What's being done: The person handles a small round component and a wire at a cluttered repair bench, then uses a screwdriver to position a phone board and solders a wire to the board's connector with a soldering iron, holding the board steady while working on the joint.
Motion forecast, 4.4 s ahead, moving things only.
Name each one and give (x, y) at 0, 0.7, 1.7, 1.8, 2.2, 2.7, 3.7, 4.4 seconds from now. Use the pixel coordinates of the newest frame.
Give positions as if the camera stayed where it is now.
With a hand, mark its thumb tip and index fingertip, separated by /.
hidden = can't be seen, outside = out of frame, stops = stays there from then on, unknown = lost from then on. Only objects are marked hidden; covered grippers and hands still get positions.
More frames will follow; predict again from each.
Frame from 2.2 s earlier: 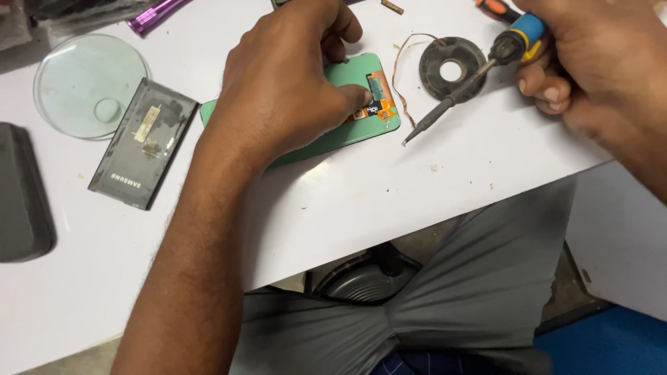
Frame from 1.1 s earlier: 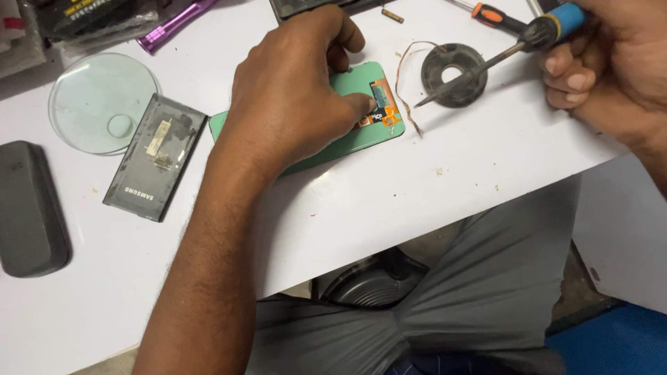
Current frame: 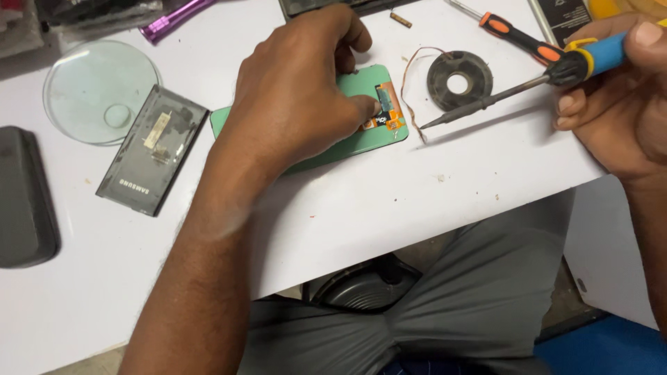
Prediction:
blue and yellow soldering iron: (565, 71) (571, 66) (544, 64) (544, 63) (540, 63) (541, 61) (545, 60) (536, 64)
left hand: (363, 108)/(354, 55) (360, 103)/(344, 52) (358, 102)/(340, 63) stops
right hand: (636, 41)/(589, 72) (630, 50)/(581, 79) (615, 45)/(571, 73) (619, 47)/(574, 72) (617, 48)/(573, 69) (620, 51)/(574, 72) (619, 49)/(573, 71) (611, 47)/(569, 74)

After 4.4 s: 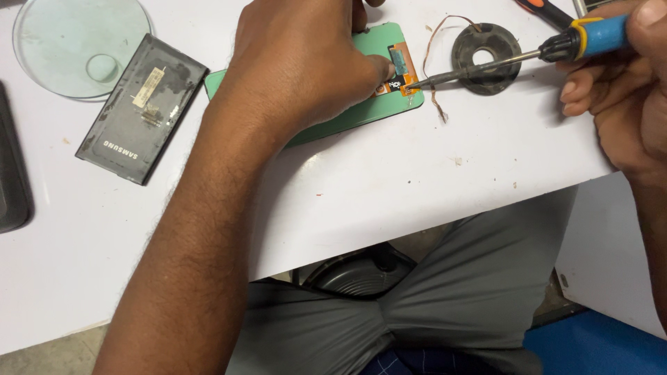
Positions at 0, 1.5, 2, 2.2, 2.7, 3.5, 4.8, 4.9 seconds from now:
blue and yellow soldering iron: (559, 48) (597, 84) (573, 116) (574, 128) (570, 130) stops
green-backed phone display panel with orange flex cable: (336, 110) (353, 116) (334, 133) stops
left hand: (373, 72)/(357, 26) (392, 35)/outside (357, 69)/(364, 35) (369, 63)/(362, 34) (364, 70)/(360, 34) stops
right hand: (641, 32)/(592, 61) (626, 104)/(585, 113) (597, 117)/(575, 111) (594, 123)/(575, 122) (596, 127)/(578, 129) (595, 124)/(577, 133) (588, 118)/(581, 130) (593, 122)/(579, 131)

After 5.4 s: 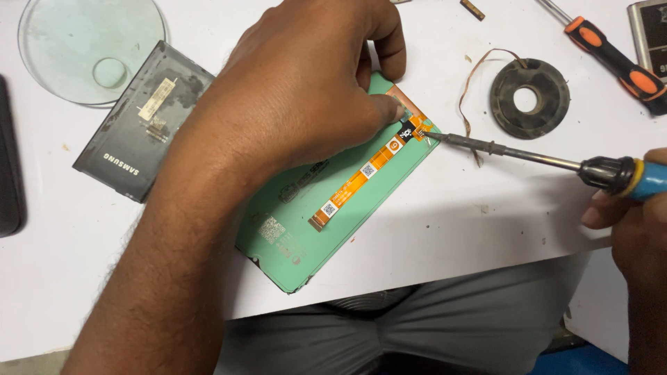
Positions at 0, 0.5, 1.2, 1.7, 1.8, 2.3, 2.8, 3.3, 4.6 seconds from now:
blue and yellow soldering iron: (603, 173) (604, 170) (601, 173) (636, 177) (631, 187) (627, 251) (640, 229) (619, 120) (644, 141)
green-backed phone display panel with orange flex cable: (337, 182) (337, 183) (337, 183) (344, 157) (347, 145) (369, 103) (370, 91) (352, 148) (355, 169)
left hand: (378, 120)/(381, 81) (375, 119)/(381, 79) (378, 121)/(381, 82) (382, 104)/(382, 74) (387, 98)/(386, 66) (404, 71)/(400, 35) (416, 55)/(399, 16) (407, 88)/(381, 57) (447, 127)/(375, 46)
right hand: (640, 175)/(613, 189) (656, 178)/(618, 179) (636, 168)/(610, 184) (611, 170)/(598, 183) (612, 178)/(598, 190) (613, 228)/(600, 235) (636, 231)/(621, 237) (653, 180)/(628, 187) outside/(652, 175)

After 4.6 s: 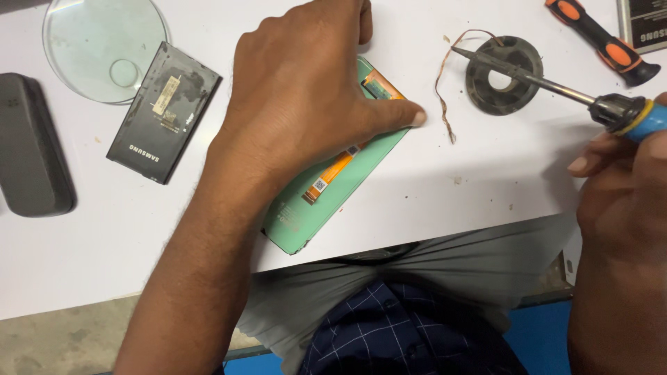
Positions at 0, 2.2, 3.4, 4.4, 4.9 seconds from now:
blue and yellow soldering iron: (615, 111) hidden (561, 93) hidden hidden
green-backed phone display panel with orange flex cable: (336, 158) (303, 157) stops
left hand: (415, 117)/(354, 52) outside (272, 35)/outside outside outside

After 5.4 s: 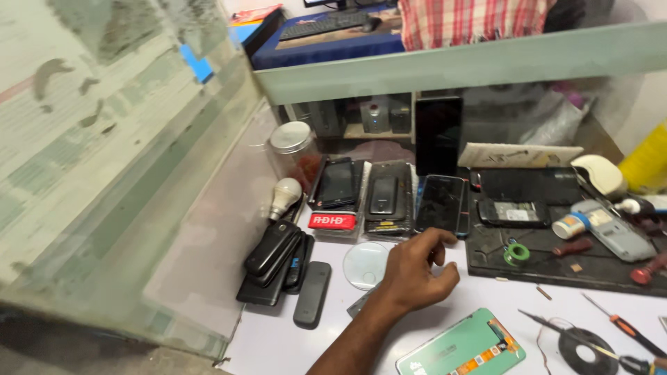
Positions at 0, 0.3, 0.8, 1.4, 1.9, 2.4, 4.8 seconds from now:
blue and yellow soldering iron: (615, 365) (607, 314) (547, 316) (571, 312) (632, 290) (633, 270) (653, 273)
left hand: (453, 267)/(452, 243) (454, 262)/(450, 233) (438, 241)/(432, 222) (434, 237)/(427, 219) (458, 254)/(453, 239) (407, 225)/(401, 221) (335, 216)/(328, 208)
right hand: (620, 338)/(620, 346) (614, 303)/(615, 313) (576, 298)/(577, 303) (608, 306)/(599, 305) (635, 290)/(659, 297) outside/(665, 297) outside/(663, 302)

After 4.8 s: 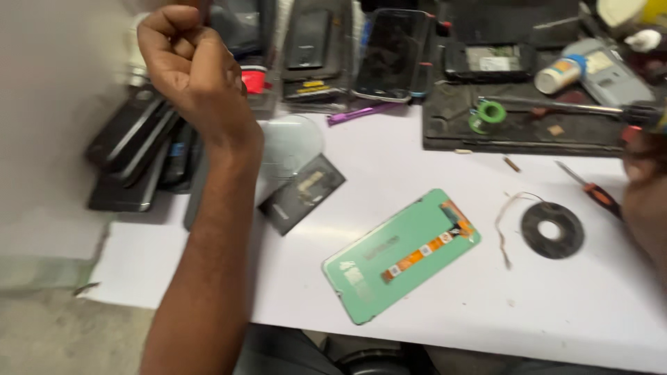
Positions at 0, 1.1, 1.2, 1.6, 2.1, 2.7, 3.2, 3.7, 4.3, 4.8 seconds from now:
blue and yellow soldering iron: (640, 114) outside outside (599, 346) (597, 349) (581, 341) (577, 342) (582, 341) (592, 346) (582, 341)
green-backed phone display panel with orange flex cable: (401, 255) (378, 268) (373, 274) (372, 277) stops
left hand: (212, 41)/(195, 25) (420, 255)/(439, 222) (412, 259)/(429, 227) (411, 252)/(424, 223) (408, 248)/(421, 221) (403, 247)/(417, 223) (402, 247)/(417, 223) (403, 245)/(418, 221) stops
right hand: outside/(637, 149) outside outside outside/(642, 347) outside/(632, 353) (612, 370)/(617, 341) (613, 367)/(616, 344) (614, 369)/(617, 347) (629, 374)/(620, 350) (622, 366)/(615, 332)

